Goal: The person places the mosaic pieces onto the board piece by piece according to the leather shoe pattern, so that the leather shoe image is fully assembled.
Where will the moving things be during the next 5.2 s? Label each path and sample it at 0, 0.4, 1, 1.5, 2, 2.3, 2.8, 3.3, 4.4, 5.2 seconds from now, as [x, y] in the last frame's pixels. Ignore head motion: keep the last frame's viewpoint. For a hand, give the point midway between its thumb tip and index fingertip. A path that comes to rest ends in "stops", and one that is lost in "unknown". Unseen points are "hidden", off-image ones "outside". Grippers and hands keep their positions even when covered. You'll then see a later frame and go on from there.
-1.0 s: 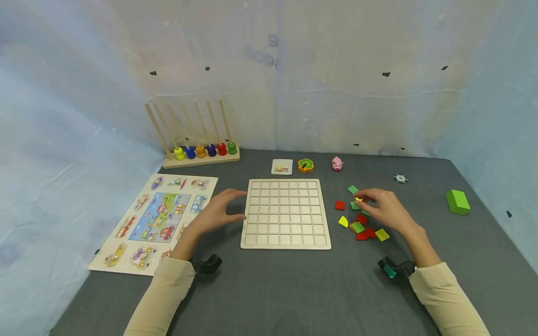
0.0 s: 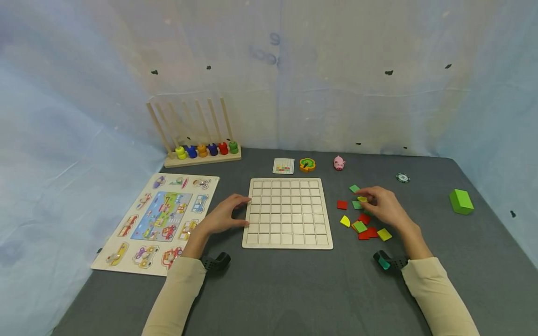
yellow quarter-round mosaic tile: [362, 199] [363, 198] [357, 196] [305, 201] [274, 203] [266, 205] stops
right hand: [356, 200] [361, 199] [353, 198] [302, 200] [272, 202] [262, 203] [260, 206] [259, 206] [331, 209] [340, 221]

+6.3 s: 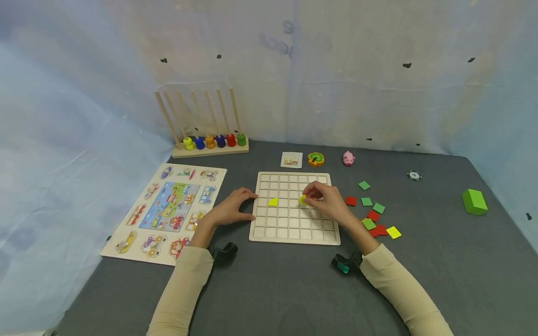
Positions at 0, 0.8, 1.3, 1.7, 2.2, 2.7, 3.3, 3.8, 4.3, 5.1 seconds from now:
orange square mosaic tile: [363, 223] [363, 223] [363, 223] hidden hidden hidden [364, 223] [363, 223] [337, 208] [286, 213]
right hand: [301, 198] [290, 198] [290, 202] [305, 203] [341, 205] [358, 220] [361, 226] [359, 225] [332, 210] [281, 214]

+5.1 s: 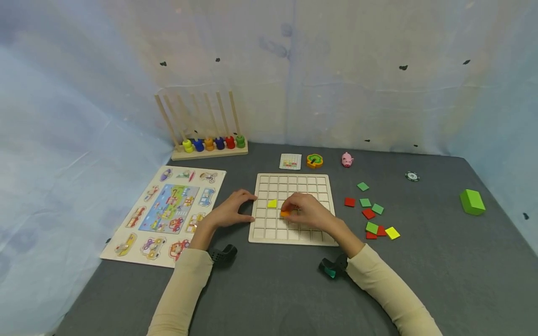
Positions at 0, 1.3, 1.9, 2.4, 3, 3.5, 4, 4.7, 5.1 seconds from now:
orange square mosaic tile: [285, 214] [270, 212] stops
yellow square mosaic tile: [393, 232] [393, 232] [393, 232] [393, 232] [393, 232] [392, 232] [395, 229] [344, 208] [310, 203]
right hand: [280, 215] [268, 216] [285, 210] [332, 211] [377, 222] [386, 234] [391, 231] [341, 211] [307, 205]

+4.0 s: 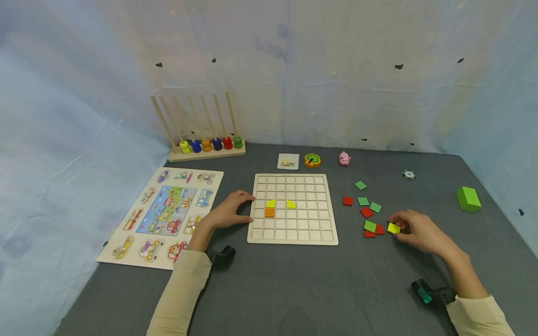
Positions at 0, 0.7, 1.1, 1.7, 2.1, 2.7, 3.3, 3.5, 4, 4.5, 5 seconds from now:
yellow square mosaic tile: [393, 228] [342, 207] [309, 203] [281, 214] stops
right hand: [389, 230] [339, 210] [306, 204] [280, 217] [279, 219] [278, 214] [307, 204] [319, 205] [338, 199] [354, 193] [359, 199]

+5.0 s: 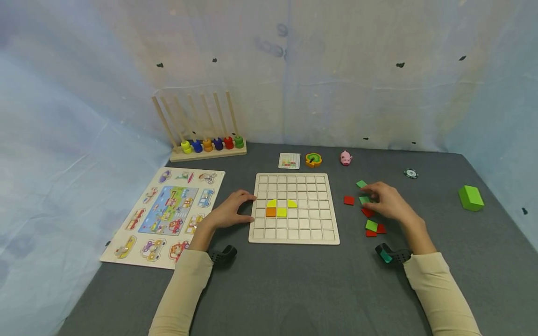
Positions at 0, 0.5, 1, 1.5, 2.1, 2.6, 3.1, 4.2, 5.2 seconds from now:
green square mosaic tile: [364, 200] [364, 200] [363, 202] [325, 201] [280, 218] [272, 223] stops
right hand: [360, 198] [358, 201] [357, 203] [321, 203] [277, 221] [270, 227] [269, 225] [331, 201] [343, 200]

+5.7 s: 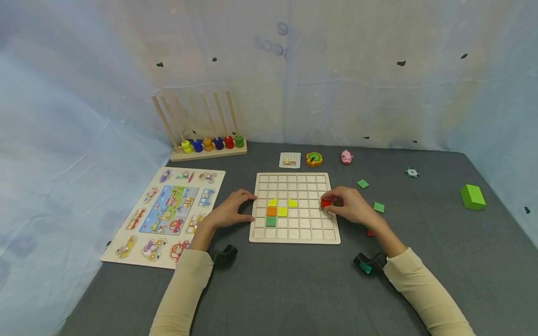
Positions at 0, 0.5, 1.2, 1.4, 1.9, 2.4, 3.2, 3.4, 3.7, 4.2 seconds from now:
red square mosaic tile: [326, 203] [296, 214] [284, 223] stops
right hand: [321, 205] [293, 217] [282, 229] [281, 228] [282, 225] [316, 208] [361, 205] [364, 210] [367, 212] [368, 215]

